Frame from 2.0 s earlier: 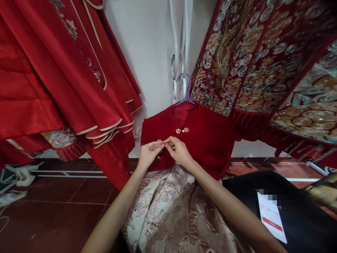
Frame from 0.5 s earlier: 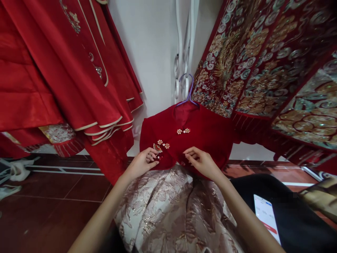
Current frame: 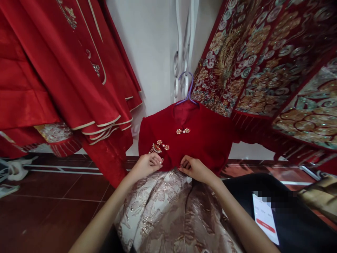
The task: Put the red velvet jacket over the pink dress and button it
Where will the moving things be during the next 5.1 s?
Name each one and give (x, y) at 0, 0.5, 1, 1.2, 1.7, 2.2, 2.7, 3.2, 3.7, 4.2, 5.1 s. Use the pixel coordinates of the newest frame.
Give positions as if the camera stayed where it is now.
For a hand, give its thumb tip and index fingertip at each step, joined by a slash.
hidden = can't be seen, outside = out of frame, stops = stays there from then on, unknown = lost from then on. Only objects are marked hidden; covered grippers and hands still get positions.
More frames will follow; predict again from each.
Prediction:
left hand: (162, 166)/(162, 163) (165, 169)/(165, 164) (167, 166)/(166, 164) (166, 167)/(166, 164) (157, 157)/(157, 153) (166, 166)/(166, 163) (167, 166)/(166, 165) (168, 167)/(167, 166) (168, 166)/(167, 165) (166, 156)/(164, 153) (167, 143)/(168, 146)
right hand: (180, 169)/(181, 166) (177, 168)/(181, 168) (169, 163)/(171, 164) (169, 164)/(171, 165) (181, 157)/(180, 156) (174, 164)/(174, 164) (173, 168)/(174, 165) (172, 168)/(173, 168) (172, 167)/(171, 164) (176, 171)/(174, 169) (184, 173)/(181, 172)

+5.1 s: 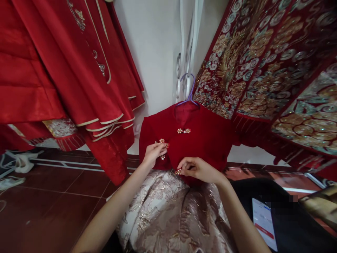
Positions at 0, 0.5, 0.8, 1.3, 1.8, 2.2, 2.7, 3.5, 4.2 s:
red velvet jacket: (184, 143) (188, 143) (187, 142) (186, 142) (178, 142) (178, 142) (184, 124) (186, 122) (185, 131)
pink brocade dress: (174, 214) (174, 214) (174, 214) (174, 214) (174, 214) (174, 214) (174, 214) (174, 214) (176, 188)
left hand: (167, 143)/(168, 146) (187, 134)/(187, 131) (187, 129)/(184, 129) (188, 132)/(186, 131) (178, 134)/(182, 134) (185, 133)/(185, 129) (164, 134)/(164, 140) (165, 130)/(161, 114) (157, 120)/(159, 116)
right hand: (182, 172)/(179, 171) (194, 182)/(191, 182) (201, 159)/(196, 158) (189, 118)/(184, 114) (178, 118)/(186, 117) (179, 114)/(186, 112) (192, 134)/(204, 123) (208, 130)/(220, 128) (234, 118)/(231, 121)

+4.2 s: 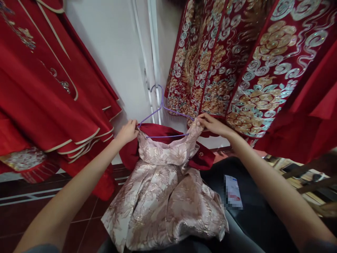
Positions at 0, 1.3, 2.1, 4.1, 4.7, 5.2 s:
red velvet jacket: (164, 135) (133, 158) stops
pink brocade dress: (166, 186) (165, 188) (165, 193) stops
left hand: (137, 130)/(138, 126) (132, 130)/(134, 127) (128, 147)/(126, 147) (129, 145)/(128, 142) (134, 135)/(131, 134) (140, 133)/(134, 129)
right hand: (198, 119)/(197, 121) (198, 120)/(195, 120) (204, 135)/(202, 135) (234, 193)/(243, 195) (193, 151)/(197, 151) (205, 167)/(205, 169)

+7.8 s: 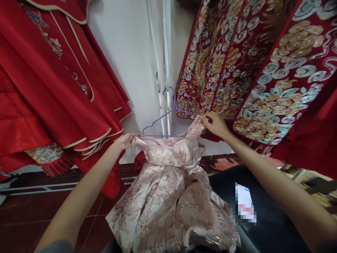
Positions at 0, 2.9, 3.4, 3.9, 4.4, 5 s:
red velvet jacket: (140, 161) (172, 142) (175, 128) (174, 134) (178, 139) (175, 138)
left hand: (138, 135)/(139, 135) (144, 140)/(141, 140) (136, 114)/(136, 111) (141, 128)/(137, 127) (168, 145)/(169, 140) (167, 146)/(167, 144)

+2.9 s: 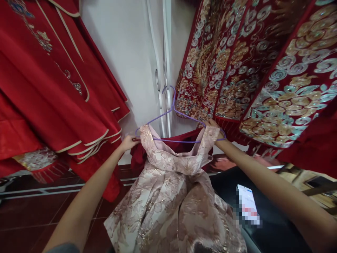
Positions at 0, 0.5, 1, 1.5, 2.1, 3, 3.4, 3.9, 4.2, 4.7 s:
red velvet jacket: (174, 144) (178, 131) (177, 136) (182, 141) (179, 141) (178, 139) (178, 138) (177, 140) (177, 140) (175, 146)
left hand: (143, 142)/(140, 141) (134, 114)/(134, 111) (140, 129)/(136, 128) (169, 147)/(171, 141) (168, 148)/(168, 145) (173, 149)/(172, 148) (176, 151)/(176, 146) (153, 170)/(154, 166) (150, 163)/(150, 164) (174, 183)/(175, 171)

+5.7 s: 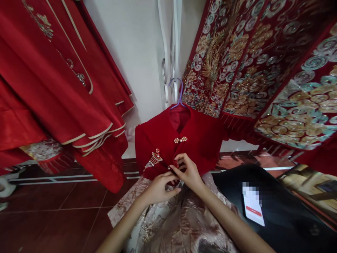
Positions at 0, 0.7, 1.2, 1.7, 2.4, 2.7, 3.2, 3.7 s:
left hand: (179, 189)/(182, 184) (183, 200)/(187, 185) (184, 201)/(187, 189) (158, 155)/(155, 151) (160, 152)/(160, 148) (159, 152)/(160, 148) (159, 156)/(159, 149) (163, 170)/(164, 165)
right hand: (173, 166)/(176, 160) (173, 165)/(174, 156) (171, 169)/(167, 157) (171, 163)/(170, 155) (164, 151)/(163, 149) (163, 151)/(162, 150) (165, 153)/(162, 151) (180, 173)/(177, 175)

